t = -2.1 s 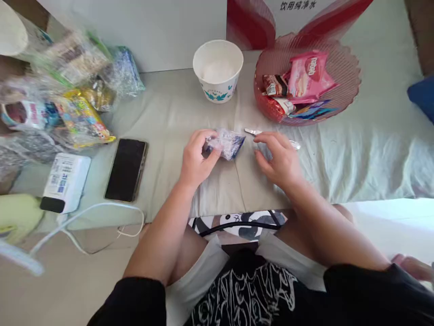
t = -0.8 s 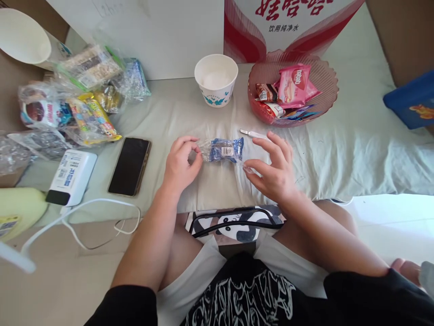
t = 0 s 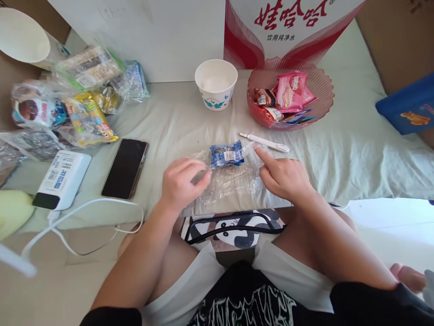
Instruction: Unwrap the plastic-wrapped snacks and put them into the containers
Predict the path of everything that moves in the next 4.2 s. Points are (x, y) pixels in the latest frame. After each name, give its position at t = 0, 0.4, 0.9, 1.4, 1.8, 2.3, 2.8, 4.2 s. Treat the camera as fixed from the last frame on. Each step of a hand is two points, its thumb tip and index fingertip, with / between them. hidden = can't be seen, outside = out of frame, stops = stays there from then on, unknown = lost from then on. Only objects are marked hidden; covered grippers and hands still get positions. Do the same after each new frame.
blue snack packets: (227, 155) (222, 154) (237, 165) (337, 95) (282, 109) stops
clear plastic wrap: (227, 178) (215, 178) (219, 178) (242, 171) (234, 172) (226, 184) (215, 169) (233, 161)
left hand: (208, 172)/(208, 173) (208, 153)/(207, 156) (206, 144)/(201, 156) (202, 142)/(198, 154) (203, 142)/(198, 154) (209, 149)/(206, 160) (189, 139)/(183, 146) (193, 151)/(184, 144)
right hand: (262, 166)/(253, 147) (230, 169)/(224, 158) (237, 169)/(225, 152) (319, 95)/(324, 83) (299, 110)/(307, 84) (244, 160)/(241, 162) (260, 144)/(262, 137) (283, 128)/(284, 136)

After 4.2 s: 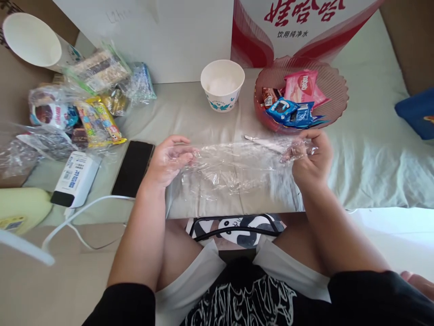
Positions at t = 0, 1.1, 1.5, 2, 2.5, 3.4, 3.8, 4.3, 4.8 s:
clear plastic wrap: (237, 167) (233, 158) (239, 159) (234, 162) (230, 162) (234, 172) (226, 197) (240, 146) (248, 172)
left hand: (198, 156)/(189, 148) (197, 153)/(190, 143) (195, 150)/(183, 130) (191, 152)/(185, 155) (185, 136)/(180, 149) (197, 150)/(192, 135) (223, 170)/(223, 156) (243, 163)/(242, 147) (230, 149)/(224, 151)
right hand: (291, 136)/(291, 143) (271, 146)/(284, 143) (282, 144)/(294, 135) (277, 146)/(289, 137) (277, 145)/(285, 138) (277, 160)/(277, 149) (239, 190)/(236, 180) (254, 149)/(260, 151) (261, 144)/(268, 148)

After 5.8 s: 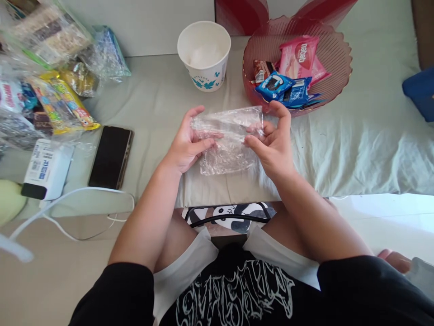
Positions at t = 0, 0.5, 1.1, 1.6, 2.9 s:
clear plastic wrap: (228, 140) (223, 142) (230, 152) (233, 144) (233, 142)
left hand: (217, 140)/(203, 110) (212, 142)/(210, 130) (214, 145)/(205, 140) (224, 149)/(209, 130) (235, 151)/(233, 139)
right hand: (241, 137)/(257, 108) (234, 148)/(237, 146) (252, 138)/(248, 145) (243, 147)/(250, 135) (229, 150)/(235, 141)

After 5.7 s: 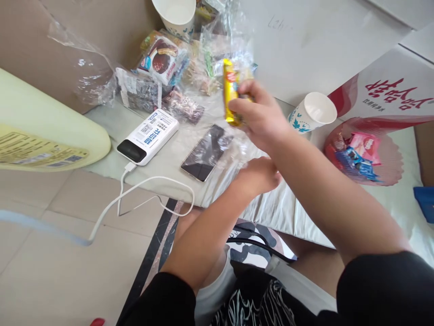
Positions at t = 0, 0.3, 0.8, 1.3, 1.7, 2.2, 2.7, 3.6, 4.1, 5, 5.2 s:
yellow snack packets: (231, 91) (343, 151) (320, 174) (324, 190) (316, 177) (314, 174) (329, 181) (334, 171) (326, 166) (333, 164) (333, 160)
clear plastic wrap: (229, 104) (316, 158) (320, 166) (317, 196) (312, 188) (312, 189) (330, 182) (334, 174) (327, 167) (334, 167) (334, 162)
white utility knife: (339, 179) (339, 179) (339, 179) (339, 179) (339, 179) (339, 179) (339, 179) (339, 179) (329, 176) (329, 175) (322, 178)
left hand: (277, 176)/(279, 176) (311, 157)/(312, 169) (337, 181)/(313, 167) (332, 203)/(320, 185) (328, 181)/(315, 155) (317, 169)/(302, 153) (341, 182)/(320, 170) (334, 172)/(309, 147) (318, 169)/(297, 148) (323, 169)/(303, 151) (318, 165)/(299, 147)
right hand: (226, 103)/(235, 97) (336, 167)/(351, 161) (326, 203)/(345, 162) (329, 181)/(314, 171) (313, 180)/(304, 170) (291, 196)/(293, 184) (314, 185)/(316, 182) (313, 192)/(319, 172) (326, 185)/(326, 176) (315, 182)/(306, 181) (307, 187)/(303, 186)

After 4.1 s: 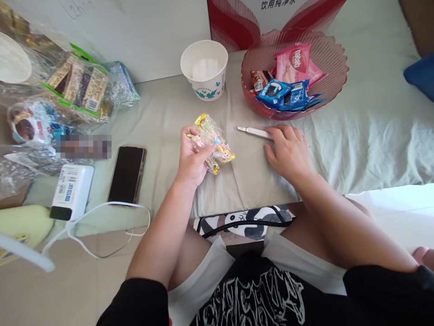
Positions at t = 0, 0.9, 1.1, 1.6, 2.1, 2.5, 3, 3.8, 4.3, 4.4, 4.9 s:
yellow snack packets: (212, 143) (215, 137) (206, 136) (182, 131) (218, 149) (220, 154) (223, 150) (225, 159) (224, 169) (225, 169) (259, 159)
clear plastic wrap: (213, 145) (216, 141) (207, 138) (183, 133) (218, 151) (225, 162) (217, 155) (227, 168) (215, 158) (215, 155) (216, 162)
white utility knife: (262, 134) (229, 147) (226, 153) (248, 142) (252, 150) stops
left hand: (219, 146)/(199, 131) (224, 143)/(201, 133) (216, 141)/(192, 131) (186, 135)/(163, 125) (209, 147)/(189, 127) (193, 145)/(189, 139) (203, 163)/(200, 142) (202, 140)/(199, 147) (186, 124)/(185, 135) (185, 125)/(185, 135) (179, 122)/(179, 133)
right hand: (268, 144)/(265, 133) (228, 159)/(230, 158) (229, 166)/(229, 165) (252, 153)/(250, 150) (245, 167)/(239, 142) (252, 159)/(245, 163) (243, 171)/(231, 163) (237, 168)/(221, 150) (237, 167)/(230, 164) (237, 167)/(229, 164) (254, 176)/(245, 154)

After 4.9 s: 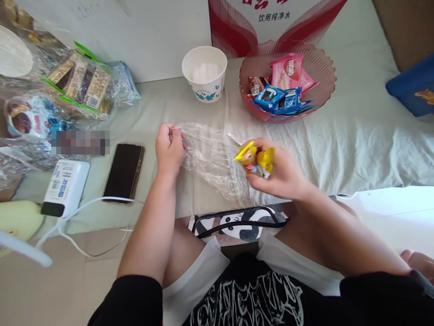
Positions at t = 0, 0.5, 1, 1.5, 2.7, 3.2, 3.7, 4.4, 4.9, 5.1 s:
yellow snack packets: (255, 159) (286, 77) (290, 72) stops
clear plastic wrap: (214, 161) (219, 168) (216, 162) (233, 169) (222, 158) (222, 162) (234, 170) (227, 171) (227, 165) (227, 163)
left hand: (178, 121)/(178, 132) (183, 130)/(185, 135) (193, 135)/(193, 142) (209, 137)/(205, 142) (171, 132)/(170, 138) (170, 128)/(170, 135) (198, 158)/(188, 139) (184, 141)/(175, 142) (181, 145)/(169, 142) (174, 143)/(166, 142)
right hand: (249, 174)/(241, 153) (282, 66)/(298, 47) (245, 157)/(245, 130) (259, 146)/(259, 131) (261, 144)/(269, 128) (267, 141)/(269, 134) (291, 125)/(277, 137) (264, 153)/(272, 148) (277, 135)/(280, 134) (281, 138)/(284, 140)

